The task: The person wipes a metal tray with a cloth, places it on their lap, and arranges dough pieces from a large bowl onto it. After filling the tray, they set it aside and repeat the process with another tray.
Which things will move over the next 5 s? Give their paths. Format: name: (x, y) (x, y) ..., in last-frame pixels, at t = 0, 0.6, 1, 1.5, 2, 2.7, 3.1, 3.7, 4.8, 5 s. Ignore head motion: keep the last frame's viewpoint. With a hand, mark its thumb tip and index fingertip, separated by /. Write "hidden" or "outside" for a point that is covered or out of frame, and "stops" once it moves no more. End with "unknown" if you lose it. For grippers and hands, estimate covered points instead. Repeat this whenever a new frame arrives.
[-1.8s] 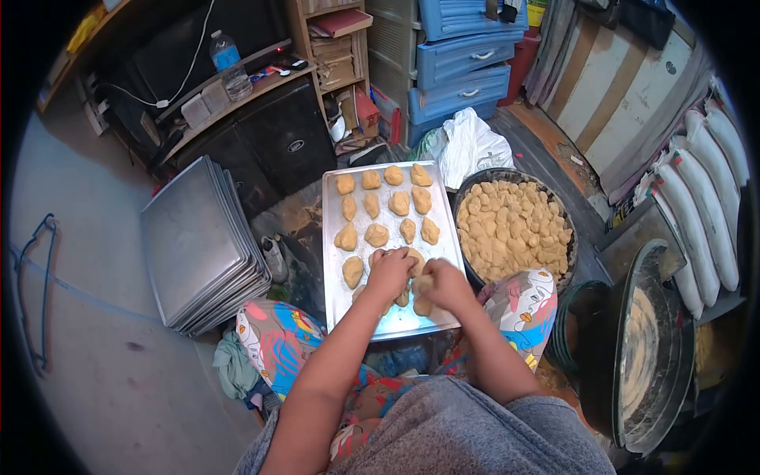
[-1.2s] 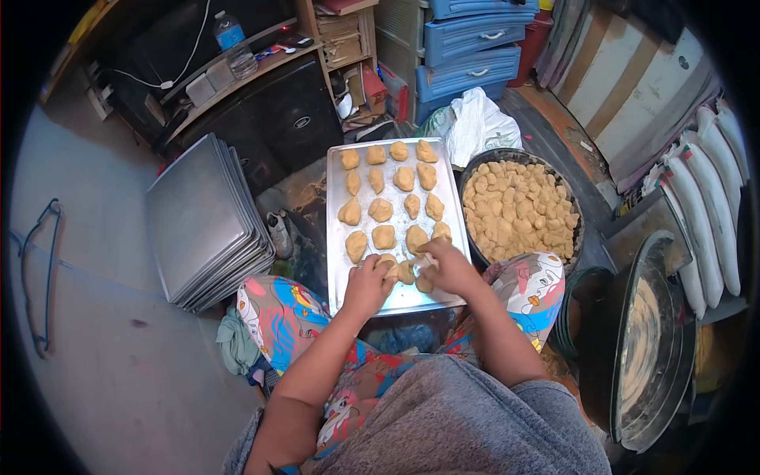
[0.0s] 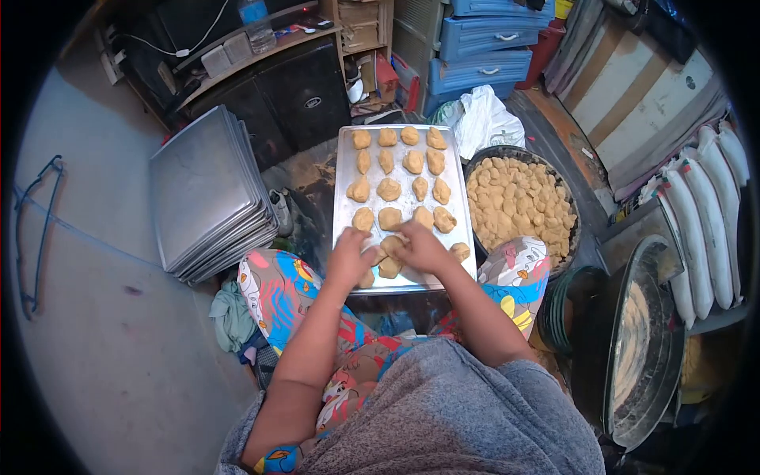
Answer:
lumpy dough piece: (389, 267) (386, 272) (398, 278) (437, 261) (445, 255) (442, 269) (432, 275) (439, 279) hidden hidden
left hand: (373, 250)/(368, 238) (369, 256)/(363, 248) (391, 254)/(394, 239) (423, 265)/(425, 250) (414, 257)/(408, 239) (397, 269)/(393, 247) (366, 259)/(359, 251) (371, 298)/(368, 279) (243, 220)/(234, 204) (239, 221)/(234, 205)
right hand: (401, 248)/(393, 228) (390, 286)/(385, 270) (405, 277)/(402, 271) (436, 270)/(442, 245) (448, 269)/(453, 248) (435, 279)/(441, 254) (428, 284)/(431, 249) (441, 262)/(434, 258) (388, 241)/(377, 232) (373, 246)/(364, 237)

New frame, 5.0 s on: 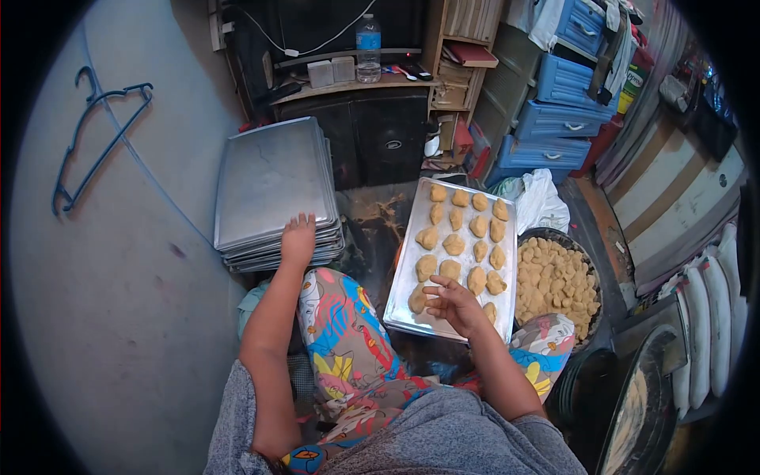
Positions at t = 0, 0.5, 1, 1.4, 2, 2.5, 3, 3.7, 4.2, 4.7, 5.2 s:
metal baking tray: (271, 183) (286, 217) (360, 255) (463, 240) (467, 263) (487, 258) (458, 260) (461, 252) stops
left hand: (309, 230)/(308, 214) (328, 286)/(328, 267) (285, 303)/(270, 289) (377, 262)/(375, 254) (400, 274)/(394, 266) (421, 210)/(400, 179) (453, 241)/(436, 219) (539, 264)/(534, 234) (575, 287)/(566, 272) (554, 260)/(544, 254) (565, 287)/(560, 270)
right hand: (440, 289)/(431, 280) (394, 277)/(387, 273) (414, 298)/(406, 288) (513, 287)/(520, 270) (506, 303)/(517, 292) (552, 236)/(582, 213) (468, 238)/(487, 223) (551, 289)/(556, 249) (582, 287)/(592, 276) (574, 300)/(591, 298) (560, 301)/(570, 292)

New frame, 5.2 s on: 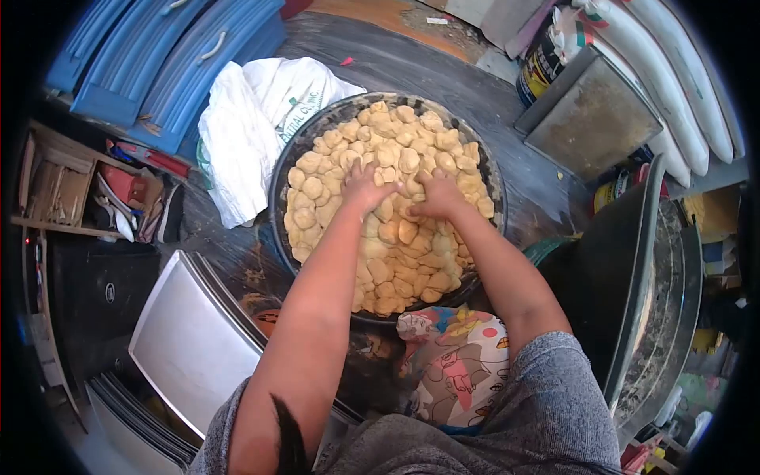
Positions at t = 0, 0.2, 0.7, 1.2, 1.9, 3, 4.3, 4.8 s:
bunch of dough pieces: (403, 192) (407, 195) (407, 208) (405, 208) (285, 241) (257, 431) stops
oval dough piece: hidden hidden hidden hidden hidden (205, 409) (143, 361) (148, 366)
left hand: (398, 187)/(372, 161) (408, 222)/(387, 184) (406, 244)/(389, 183) (395, 235)/(392, 183) (299, 311)/(258, 238) (208, 417)/(200, 403) (172, 364)/(166, 355) (167, 330)/(167, 320)
right hand: (411, 216)/(415, 177) (413, 208)/(429, 165) (421, 236)/(415, 181) (419, 231)/(411, 186) (331, 296)/(285, 202) (231, 427)/(208, 408) (171, 334)/(162, 320) (200, 378)/(183, 365)

